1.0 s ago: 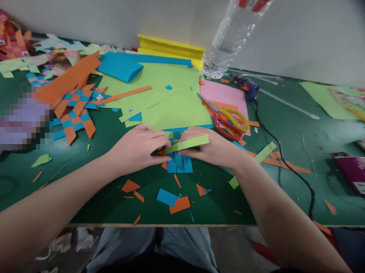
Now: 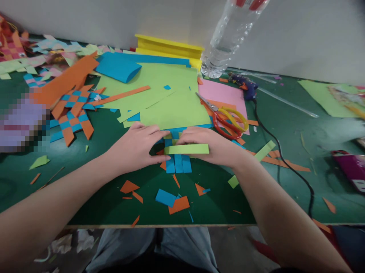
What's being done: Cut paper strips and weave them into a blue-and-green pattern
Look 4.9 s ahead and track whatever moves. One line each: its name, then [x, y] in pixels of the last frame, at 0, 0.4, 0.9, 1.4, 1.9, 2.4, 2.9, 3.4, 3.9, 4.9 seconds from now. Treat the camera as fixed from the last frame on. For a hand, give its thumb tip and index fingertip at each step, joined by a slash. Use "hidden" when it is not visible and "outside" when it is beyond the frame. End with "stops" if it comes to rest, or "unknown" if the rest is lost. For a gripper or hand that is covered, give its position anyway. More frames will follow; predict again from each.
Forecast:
left hand: [172, 157]/[169, 135] [170, 157]/[169, 136] [172, 158]/[168, 149] [173, 160]/[170, 151] [174, 160]/[173, 149] [175, 159]/[175, 146] [174, 159]/[176, 146] [173, 157]/[175, 145] [172, 155]/[174, 143] [171, 156]/[172, 151]

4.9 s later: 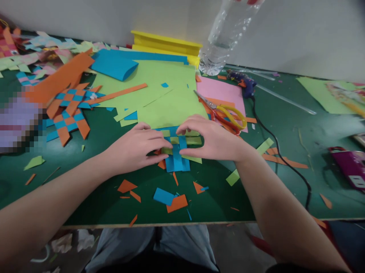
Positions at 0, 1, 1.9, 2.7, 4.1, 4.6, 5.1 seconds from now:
left hand: [169, 154]/[169, 150] [170, 155]/[166, 151] [170, 156]/[167, 150] [169, 152]/[171, 128] [169, 153]/[171, 133] [165, 155]/[167, 133] [165, 153]/[167, 134]
right hand: [179, 152]/[178, 138] [185, 162]/[190, 154] [188, 151]/[192, 155] [181, 158]/[171, 129] [187, 153]/[175, 132] [185, 158]/[175, 134] [188, 152]/[176, 133]

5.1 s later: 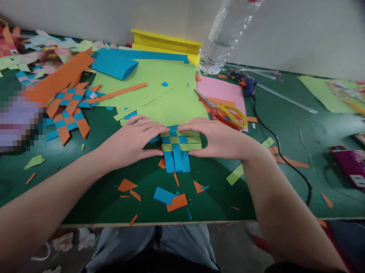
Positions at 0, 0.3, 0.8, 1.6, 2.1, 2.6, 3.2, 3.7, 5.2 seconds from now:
blue-and-green woven paper piece: [177, 146] [176, 147] [177, 148] [176, 148] [176, 148] [177, 148] [177, 148] [180, 147] [181, 135]
left hand: [166, 152]/[167, 133] [165, 154]/[167, 132] [164, 154]/[167, 133] [162, 141]/[156, 139] [162, 145]/[158, 146] [162, 144]/[159, 146] [161, 143]/[162, 145] [162, 146]/[166, 142] [161, 139]/[169, 143]
right hand: [188, 152]/[176, 132] [186, 153]/[176, 131] [187, 153]/[190, 151] [194, 154]/[203, 152] [187, 154]/[196, 155] [186, 142]/[198, 150] [185, 143]/[197, 150] [186, 143]/[195, 151] [203, 108]/[182, 120]

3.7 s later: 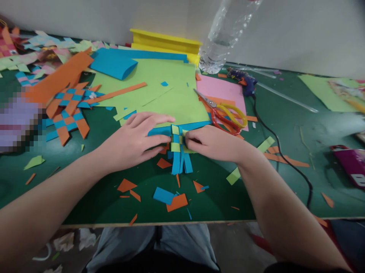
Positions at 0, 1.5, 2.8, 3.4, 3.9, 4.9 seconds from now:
blue-and-green woven paper piece: [180, 147] [181, 135] [176, 147] [177, 154] [173, 142] [174, 147]
left hand: [162, 145]/[166, 142] [160, 139]/[169, 143] [161, 145]/[165, 153] [161, 153]/[169, 159] [159, 141]/[166, 148] [161, 136]/[163, 141]
right hand: [186, 143]/[195, 151] [203, 107]/[182, 120] [179, 130]/[181, 109] [182, 124]/[182, 117] [193, 115]/[188, 113] [182, 129]/[181, 126]

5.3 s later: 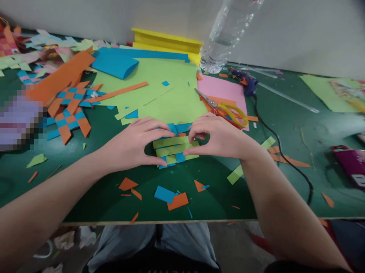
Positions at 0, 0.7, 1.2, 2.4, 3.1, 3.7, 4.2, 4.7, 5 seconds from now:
blue-and-green woven paper piece: [175, 146] [176, 143] [176, 143] [173, 142] [169, 142] stops
left hand: [169, 163]/[173, 138] [169, 162]/[174, 134] [170, 161]/[174, 131] [162, 135]/[167, 129] [154, 130]/[164, 124] [161, 135]/[155, 139] [155, 141]/[152, 144] [153, 146]/[147, 148] [151, 146]/[150, 145]
right hand: [182, 155]/[194, 146] [184, 152]/[193, 143] [190, 142]/[198, 146] [178, 123]/[172, 130] [179, 142]/[169, 149] stops

